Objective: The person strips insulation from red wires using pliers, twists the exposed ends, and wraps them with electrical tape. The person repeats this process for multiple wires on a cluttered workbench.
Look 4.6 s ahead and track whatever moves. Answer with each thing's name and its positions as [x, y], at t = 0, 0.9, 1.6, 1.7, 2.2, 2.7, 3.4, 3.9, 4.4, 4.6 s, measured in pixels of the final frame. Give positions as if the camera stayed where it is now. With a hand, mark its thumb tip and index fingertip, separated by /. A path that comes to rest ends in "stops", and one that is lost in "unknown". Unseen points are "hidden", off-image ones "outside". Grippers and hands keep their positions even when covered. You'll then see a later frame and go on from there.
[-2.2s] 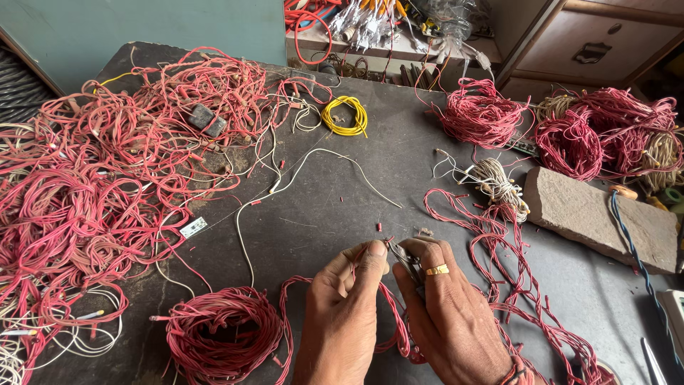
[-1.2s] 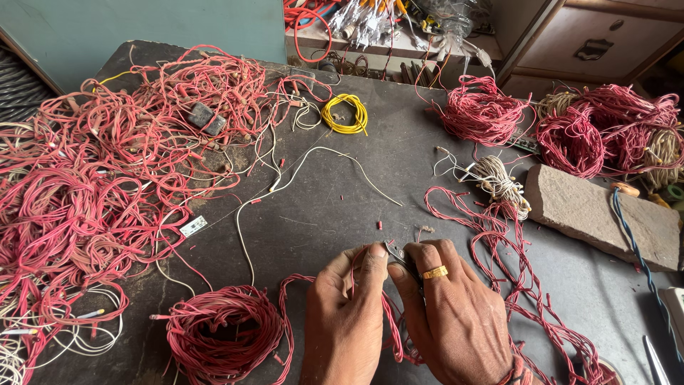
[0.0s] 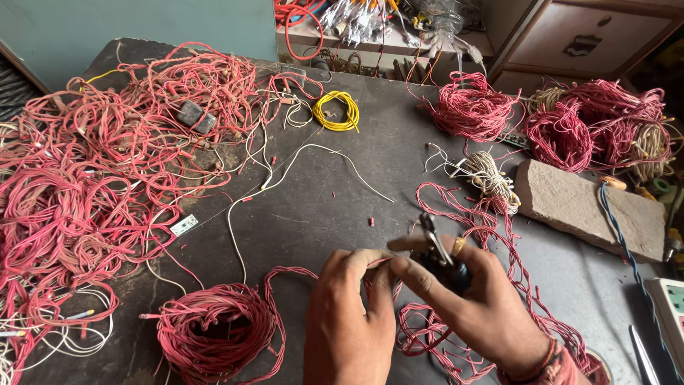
blue-handled wire stripping pliers: [441, 255] [484, 226] [424, 245] [424, 246] [440, 235] [422, 254] [413, 256] [409, 260] [419, 246] [452, 244]
long twisted red wire: [383, 263] [384, 243] [389, 249] [392, 251] [394, 251] [388, 247] [386, 248] [382, 249] [393, 246] [412, 268]
left hand: [390, 263]/[384, 257] [379, 248]/[375, 251] [385, 252]/[384, 252] [386, 254]/[388, 254] [387, 258]/[387, 257] [385, 247]/[388, 250] [383, 247]/[380, 250] [382, 243]/[377, 252] [388, 258]/[388, 256] [402, 266]/[401, 271]
right hand: [404, 272]/[394, 251] [446, 231]/[450, 232] [414, 261]/[411, 235] [413, 264]/[409, 234] [432, 249]/[440, 253] [405, 267]/[404, 246] [397, 268]/[403, 253] [395, 271]/[404, 266] [406, 254]/[416, 248] [494, 204]/[497, 218]

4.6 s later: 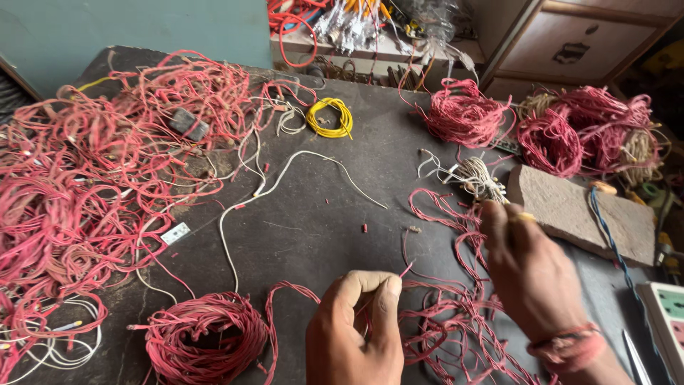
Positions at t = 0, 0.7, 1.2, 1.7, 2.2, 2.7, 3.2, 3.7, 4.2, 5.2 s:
blue-handled wire stripping pliers: [439, 251] [563, 242] stops
long twisted red wire: [404, 274] [374, 242] [362, 281] [369, 268] [369, 264] [371, 263] [373, 265] [374, 267] [375, 271] [380, 272]
left hand: [394, 272]/[394, 278] [368, 254]/[375, 254] [352, 246]/[360, 248] [338, 241]/[345, 240] [357, 237]/[361, 245] [360, 239]/[366, 240] [366, 239]/[376, 250] [364, 244]/[376, 257] [365, 244]/[377, 257] [374, 258]/[369, 254]
right hand: [486, 209]/[490, 223] [517, 218]/[526, 204] [379, 281]/[372, 268] [383, 284]/[378, 269] [386, 287]/[381, 267] [387, 286]/[382, 263] [386, 287]/[383, 264] [386, 288]/[383, 272] [388, 284]/[387, 272] [395, 279]/[392, 275]

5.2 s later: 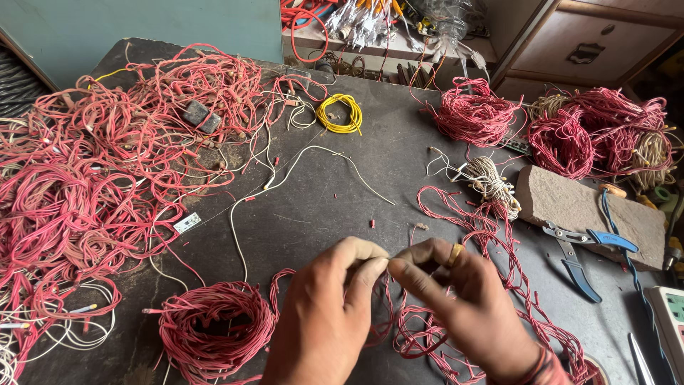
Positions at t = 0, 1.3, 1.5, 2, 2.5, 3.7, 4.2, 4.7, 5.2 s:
long twisted red wire: [387, 267] [385, 266] [388, 261] [406, 271] [391, 259] [402, 262] [385, 253] [393, 258] [406, 270]
left hand: [381, 253]/[376, 249] [379, 252]/[374, 247] [380, 260]/[378, 250] [391, 266]/[387, 264] [384, 261]/[382, 250] [392, 265]/[387, 259] [378, 255]/[375, 241] [386, 258]/[384, 249] [395, 262]/[392, 253]
right hand: [401, 275]/[398, 271] [427, 256]/[414, 242] [400, 270]/[396, 253] [422, 256]/[425, 274] [404, 269]/[401, 253] [418, 264]/[416, 269] [424, 251]/[406, 236] [413, 258]/[400, 253] [420, 250]/[412, 261]

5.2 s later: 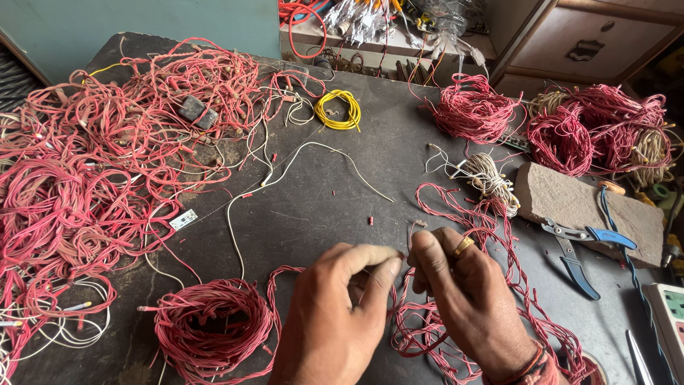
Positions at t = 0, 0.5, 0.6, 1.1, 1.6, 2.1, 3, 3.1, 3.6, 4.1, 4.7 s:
long twisted red wire: [405, 267] [377, 255] [383, 252] [388, 286] [365, 259] [366, 255] [389, 292] [392, 300] [403, 252] [393, 256] [388, 254]
left hand: [394, 259]/[390, 250] [361, 236]/[364, 227] [363, 229]/[360, 220] [343, 297]/[345, 288] [300, 255]/[300, 236] [299, 289]/[298, 196] [397, 354]/[396, 266] [402, 362]/[387, 292] [389, 273]/[394, 279] [383, 266]/[385, 263] [380, 262]/[374, 260]
right hand: [418, 247]/[411, 258] [382, 295]/[379, 276] [391, 291]/[388, 280] [413, 288]/[422, 252] [432, 306]/[424, 255] [399, 288]/[391, 303] [396, 370]/[394, 370] [407, 358]/[395, 338] [429, 265]/[419, 260] [418, 269]/[408, 257] [404, 273]/[395, 252]

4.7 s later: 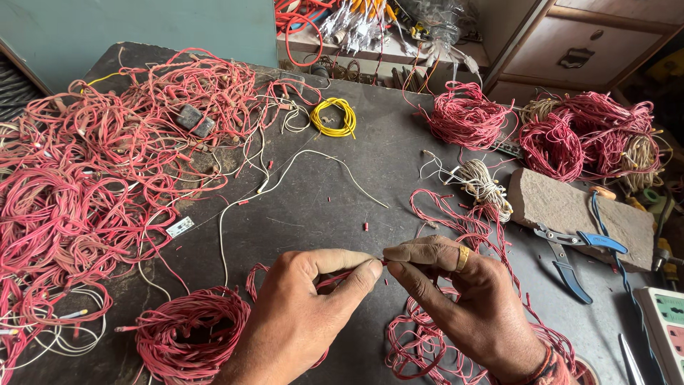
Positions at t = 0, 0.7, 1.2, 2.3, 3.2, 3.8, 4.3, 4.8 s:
long twisted red wire: [383, 260] [380, 259] [382, 270] [372, 243] [381, 257] [378, 252] [364, 262] [409, 264]
roll of black electrical tape: hidden hidden hidden [363, 288] [374, 272] [375, 274] [384, 281] [403, 244]
left hand: [375, 268]/[369, 266] [381, 270]/[386, 265] [367, 268]/[367, 273] [354, 242]/[348, 238] [358, 265]/[357, 249] [356, 254]/[367, 254] [357, 263]/[355, 254] [387, 276]/[388, 269]
right hand: [399, 279]/[390, 258] [397, 284]/[390, 253] [445, 266]/[445, 235] [367, 298]/[359, 296] [388, 299]/[379, 285] [394, 292]/[383, 293] [414, 279]/[412, 271] [433, 259]/[448, 241]

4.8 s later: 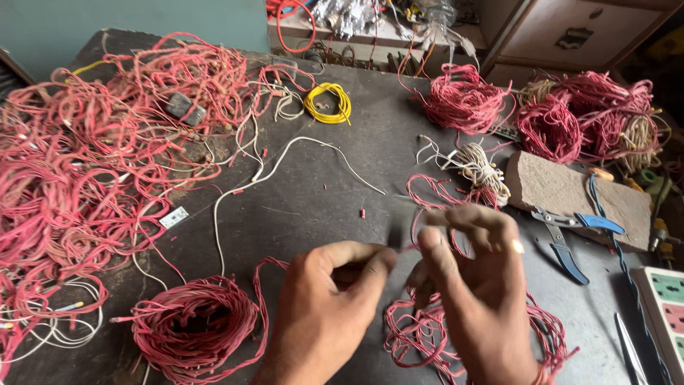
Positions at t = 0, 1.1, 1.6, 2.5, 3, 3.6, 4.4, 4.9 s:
long twisted red wire: [406, 249] [388, 249] [378, 245] [355, 260] [398, 249] [393, 244] stops
roll of black electrical tape: [400, 230] [378, 249] [370, 266] [374, 251] [389, 221] [378, 228] [385, 257] [394, 264]
left hand: [385, 262]/[386, 256] [365, 252]/[360, 235] [353, 248]/[344, 242] [356, 255]/[354, 265] [389, 258]/[386, 255] [363, 256]/[382, 266] [368, 244]/[362, 235] [371, 250]/[361, 249]
right hand: [430, 244]/[445, 226] [380, 283]/[376, 260] [373, 293]/[368, 279] [403, 277]/[381, 267] [441, 248]/[432, 233] [393, 266]/[389, 240] [386, 269]/[374, 260] [373, 292]/[386, 254]

